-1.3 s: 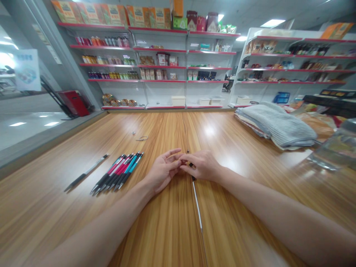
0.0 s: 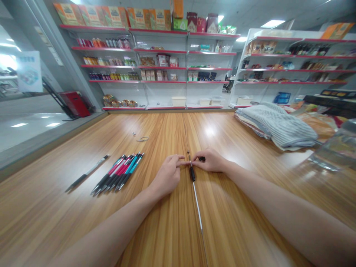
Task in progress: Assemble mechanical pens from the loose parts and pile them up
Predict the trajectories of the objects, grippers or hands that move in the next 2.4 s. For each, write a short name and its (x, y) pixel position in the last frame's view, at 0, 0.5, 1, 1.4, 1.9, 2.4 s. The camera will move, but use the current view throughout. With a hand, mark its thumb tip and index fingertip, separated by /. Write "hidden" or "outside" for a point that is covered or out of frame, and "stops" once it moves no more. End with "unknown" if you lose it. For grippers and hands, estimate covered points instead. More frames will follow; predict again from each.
left hand: (179, 165)/(188, 161) (178, 166)/(187, 160) (177, 166)/(185, 159) (183, 170)/(186, 166) (189, 175)/(189, 176) (190, 175)/(189, 176)
right hand: (194, 163)/(193, 163) (194, 163)/(193, 164) (194, 164)/(194, 164) (198, 170)/(202, 169) (197, 173)/(204, 171) (196, 173)/(203, 171)

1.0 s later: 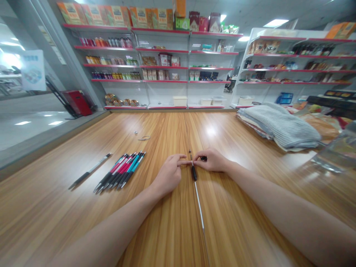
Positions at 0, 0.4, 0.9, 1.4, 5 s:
left hand: (178, 166)/(187, 158) (184, 170)/(188, 166) (190, 175)/(191, 175) (191, 175)/(190, 175) (210, 199)/(203, 192)
right hand: (195, 163)/(195, 164) (200, 170)/(203, 169) (199, 173)/(205, 171) (197, 173)/(204, 171) (201, 147)/(199, 146)

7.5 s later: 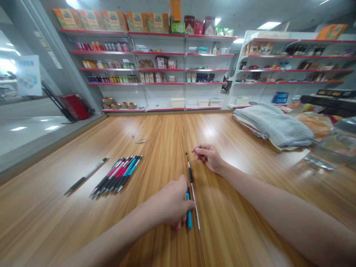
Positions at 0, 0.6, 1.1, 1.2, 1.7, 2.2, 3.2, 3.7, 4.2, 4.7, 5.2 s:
gray pen with black grip: (86, 177) (86, 177) (102, 162) (102, 161) (131, 149) (152, 146) (156, 157) (174, 169) (174, 168) (176, 167) (178, 165)
left hand: (194, 204)/(192, 193) (166, 174)/(160, 172) (113, 161)/(107, 164) (114, 162)/(109, 165) (132, 156)/(128, 155) (154, 150)/(154, 148) (160, 153)/(164, 154) (178, 169)/(178, 170) (179, 170)/(180, 170) (177, 169)/(179, 169) (177, 169)/(180, 166)
right hand: (196, 150)/(193, 152) (197, 151)/(193, 152) (196, 151)/(193, 152) (197, 151)/(193, 152) (198, 151)/(194, 153) (194, 153)/(190, 145) (186, 161)/(181, 151) (184, 167)/(188, 171) (184, 164)/(192, 171) (185, 163)/(193, 171) (185, 162)/(192, 169)

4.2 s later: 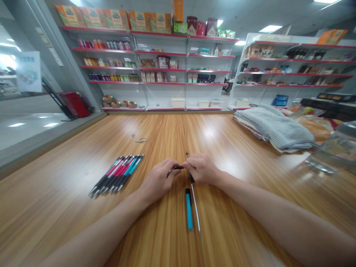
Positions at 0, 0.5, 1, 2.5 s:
left hand: (179, 170)/(180, 170) (177, 169)/(180, 170) (177, 170)/(181, 166) (172, 165)/(171, 173)
right hand: (184, 165)/(192, 171) (185, 163)/(193, 171) (186, 162)/(192, 170) (198, 150)/(194, 151)

